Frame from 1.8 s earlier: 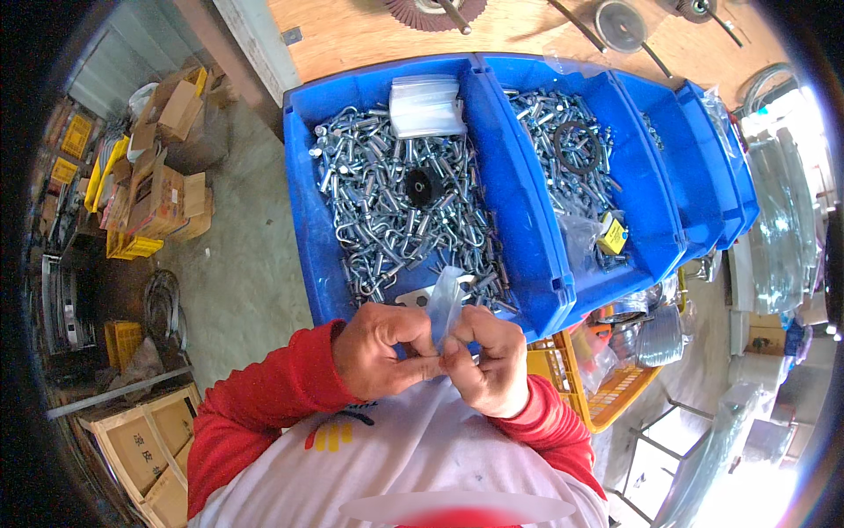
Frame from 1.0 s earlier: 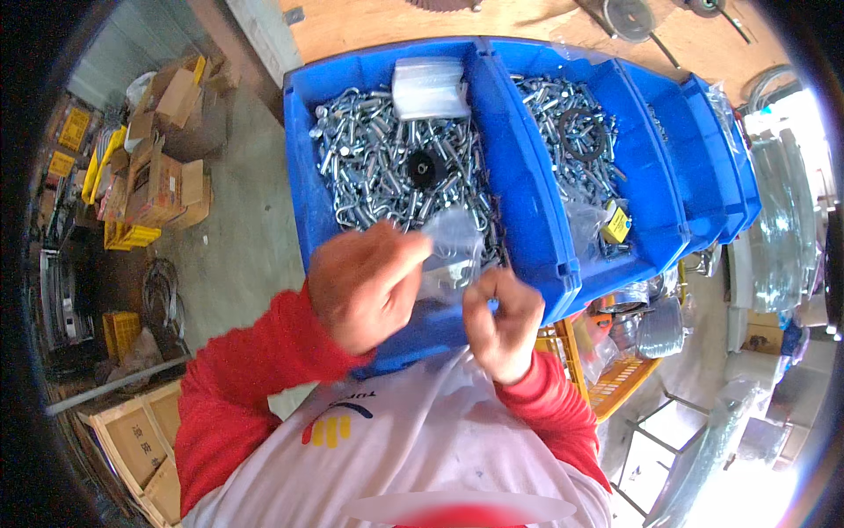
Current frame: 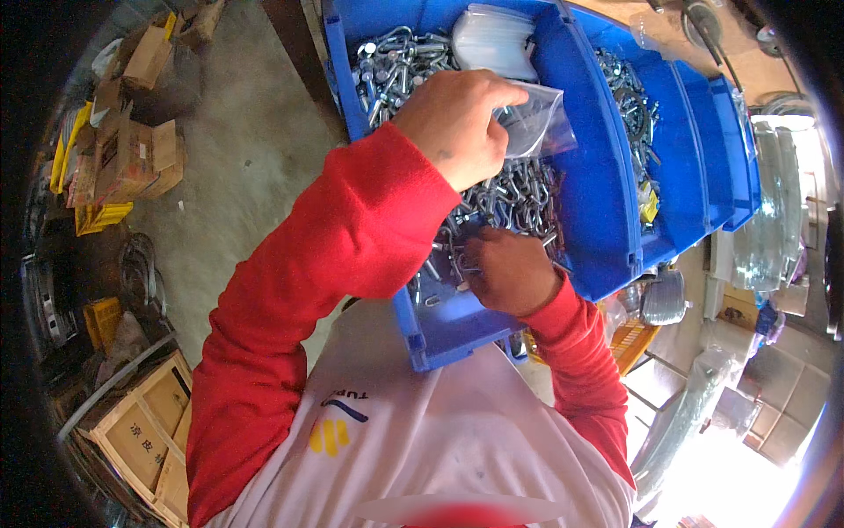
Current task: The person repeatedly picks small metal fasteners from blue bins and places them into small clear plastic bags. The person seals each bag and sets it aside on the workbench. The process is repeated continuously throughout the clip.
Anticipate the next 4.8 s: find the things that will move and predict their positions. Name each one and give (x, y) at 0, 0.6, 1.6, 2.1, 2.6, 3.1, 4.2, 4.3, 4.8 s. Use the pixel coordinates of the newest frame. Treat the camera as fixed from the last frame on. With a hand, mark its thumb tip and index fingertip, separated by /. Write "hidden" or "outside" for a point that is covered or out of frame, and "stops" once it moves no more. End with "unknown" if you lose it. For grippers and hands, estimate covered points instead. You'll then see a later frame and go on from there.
small clear zip bag: (534, 121) (534, 122) (521, 144) (518, 143) (534, 202) (548, 215) (566, 201) (566, 207) (539, 257)
bunch of metal hook bolts: hidden (459, 244) (548, 227) (534, 219) (593, 212) (619, 231) (571, 196) hidden hidden
left hand: (482, 118)/(515, 97) (484, 116)/(514, 96) (500, 156)/(506, 120) (490, 154)/(493, 121) (522, 224)/(529, 189) (526, 231)/(552, 200) (524, 213)/(574, 168) (527, 218)/(575, 174) (512, 248)/(547, 219)
right hand: (468, 273)/(468, 253) (461, 261)/(449, 237) (551, 220)/(545, 219) (531, 228)/(530, 221) (583, 218)/(597, 201) (590, 232)/(598, 201) (572, 226)/(588, 191) (573, 231)/(588, 195) (611, 281)/(606, 257)

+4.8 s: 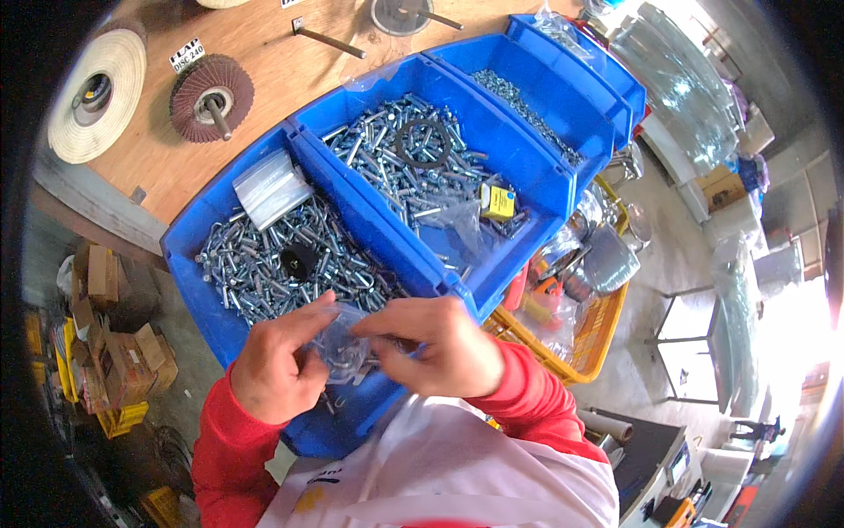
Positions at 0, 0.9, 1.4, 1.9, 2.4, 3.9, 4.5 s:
small clear zip bag: (343, 343) (349, 317) (359, 314) (345, 312) (352, 319) (321, 303) (323, 302)
handful of small nuts: hidden hidden hidden hidden hidden (561, 168) (575, 157)
left hand: (312, 350)/(333, 312) (324, 335)/(336, 297) (340, 329)/(352, 290) (332, 332)/(340, 288) (346, 325)/(347, 284) (289, 323)/(303, 276) (288, 324)/(306, 275)
right hand: (399, 332)/(372, 318) (397, 215)/(400, 202) (371, 291)/(374, 264) (384, 182)/(391, 176) (365, 301)/(358, 287) (563, 138)/(558, 156) (601, 151)/(574, 133)

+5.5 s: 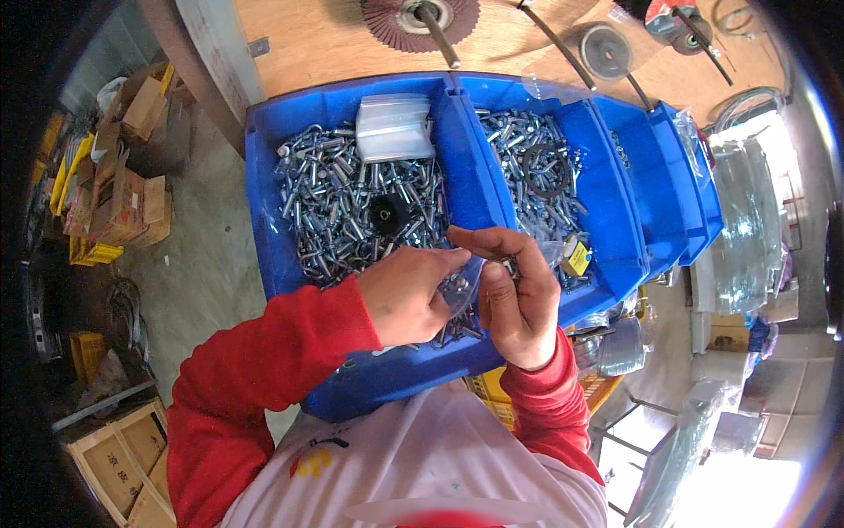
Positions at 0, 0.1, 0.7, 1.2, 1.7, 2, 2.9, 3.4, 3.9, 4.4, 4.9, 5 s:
small clear zip bag: (460, 285) (464, 283) (456, 291) (468, 287) (459, 279) (459, 275) (467, 312) (481, 328) (492, 337) (503, 328) (518, 344) (519, 362)
left hand: (437, 298)/(468, 259) (441, 296)/(471, 256) (443, 306)/(458, 282) (443, 295)/(465, 269) (435, 293)/(463, 256) (431, 305)/(441, 284) (475, 308)/(480, 285) (498, 317)/(491, 316) (477, 327)/(480, 326) (479, 315)/(476, 310) (483, 324)/(477, 316) (490, 345)/(489, 335)
right hand: (487, 262)/(475, 235) (489, 263)/(479, 236) (467, 255)/(453, 230) (478, 269)/(478, 245) (492, 280)/(477, 256) (484, 281)/(486, 272) (500, 305)/(544, 262) (505, 308)/(506, 308) (505, 321)/(512, 314) (528, 316)/(533, 317) (551, 343)/(551, 344) (549, 370)/(550, 366)

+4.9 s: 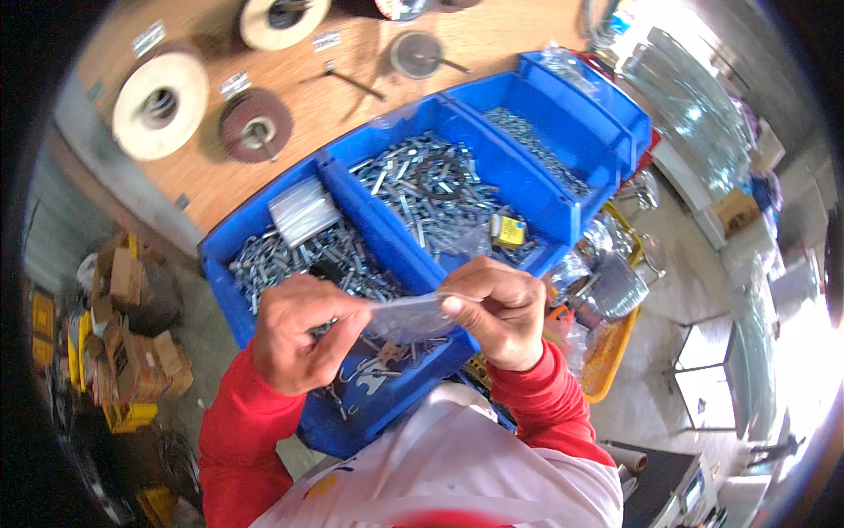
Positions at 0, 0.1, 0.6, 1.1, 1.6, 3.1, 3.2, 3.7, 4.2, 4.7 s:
small clear zip bag: (409, 319) (416, 333) (595, 89) hidden hidden hidden hidden hidden hidden hidden
small clear zip bag: hidden hidden hidden (324, 219) (366, 331) (354, 273) (342, 270) (332, 266) (336, 270) (347, 279)
bunch of metal hook bolts: hidden hidden hidden hidden hidden hidden hidden (380, 364) (388, 359) (392, 326)
left hand: (365, 314)/(365, 312) (377, 328)/(379, 322) (318, 242)/(306, 227) (307, 210)/(300, 232) (335, 346)/(351, 354) (309, 304)/(324, 276) (305, 276)/(318, 245) (309, 278)/(319, 259) (312, 286)/(324, 274) (343, 303)/(337, 280)
right hand: (441, 307)/(446, 308) (453, 330)/(457, 328) (619, 61)/(623, 71) (505, 238)/(514, 212) (399, 308)/(398, 304) (373, 303)/(384, 314) (360, 310)/(369, 317) (385, 361)/(385, 353) (403, 376)/(399, 359) (385, 350)/(386, 330)

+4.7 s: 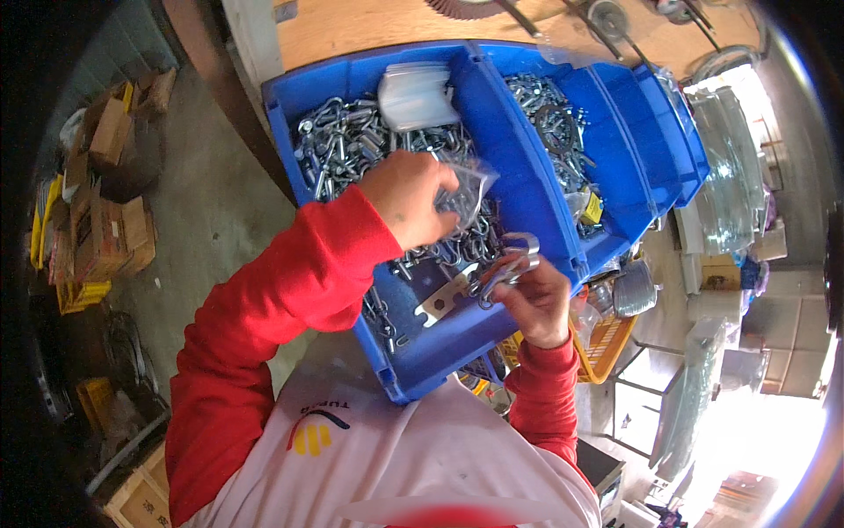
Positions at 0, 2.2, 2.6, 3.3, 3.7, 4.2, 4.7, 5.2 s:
small clear zip bag: (466, 194) (506, 286) (500, 280) (499, 272) (498, 276) (503, 263) (496, 262) (443, 262)
left hand: (452, 221)/(448, 190) (494, 288)/(502, 268) (490, 280)/(497, 264) (509, 279)/(501, 254) (504, 280)/(500, 250) (499, 268)/(508, 241) (477, 277)/(502, 233) (425, 264)/(432, 240)
right hand: (493, 289)/(495, 267) (559, 172)/(556, 165) (503, 179)/(510, 172) (508, 160)/(513, 160) (502, 147)/(508, 156) (536, 265)/(539, 248) (550, 293)/(557, 269) (607, 198)/(609, 189)

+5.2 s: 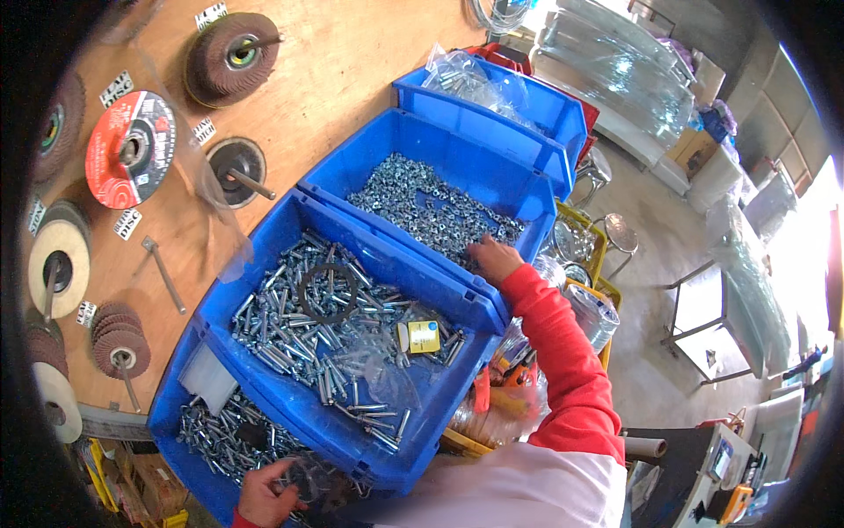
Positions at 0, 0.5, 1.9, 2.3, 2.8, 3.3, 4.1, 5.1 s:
small clear zip bag: (310, 478) (303, 474) (306, 470) (318, 479) (327, 471) (334, 471) (315, 476) (248, 527)
handful of small nuts: hidden hidden hidden (510, 212) (324, 479) hidden hidden hidden
left hand: (290, 491)/(293, 465) (281, 488)/(286, 466) (294, 482)/(295, 460) (322, 488)/(312, 460) (324, 487)/(320, 456) (327, 487)/(320, 451) (315, 502)/(303, 497) outside/(213, 508)
right hand: (479, 264)/(476, 251) (467, 254)/(471, 246) (472, 217)/(473, 216) (515, 214)/(507, 221) (305, 484)/(296, 473) (281, 470)/(278, 464) (341, 461)/(335, 457) (269, 505)/(251, 482)

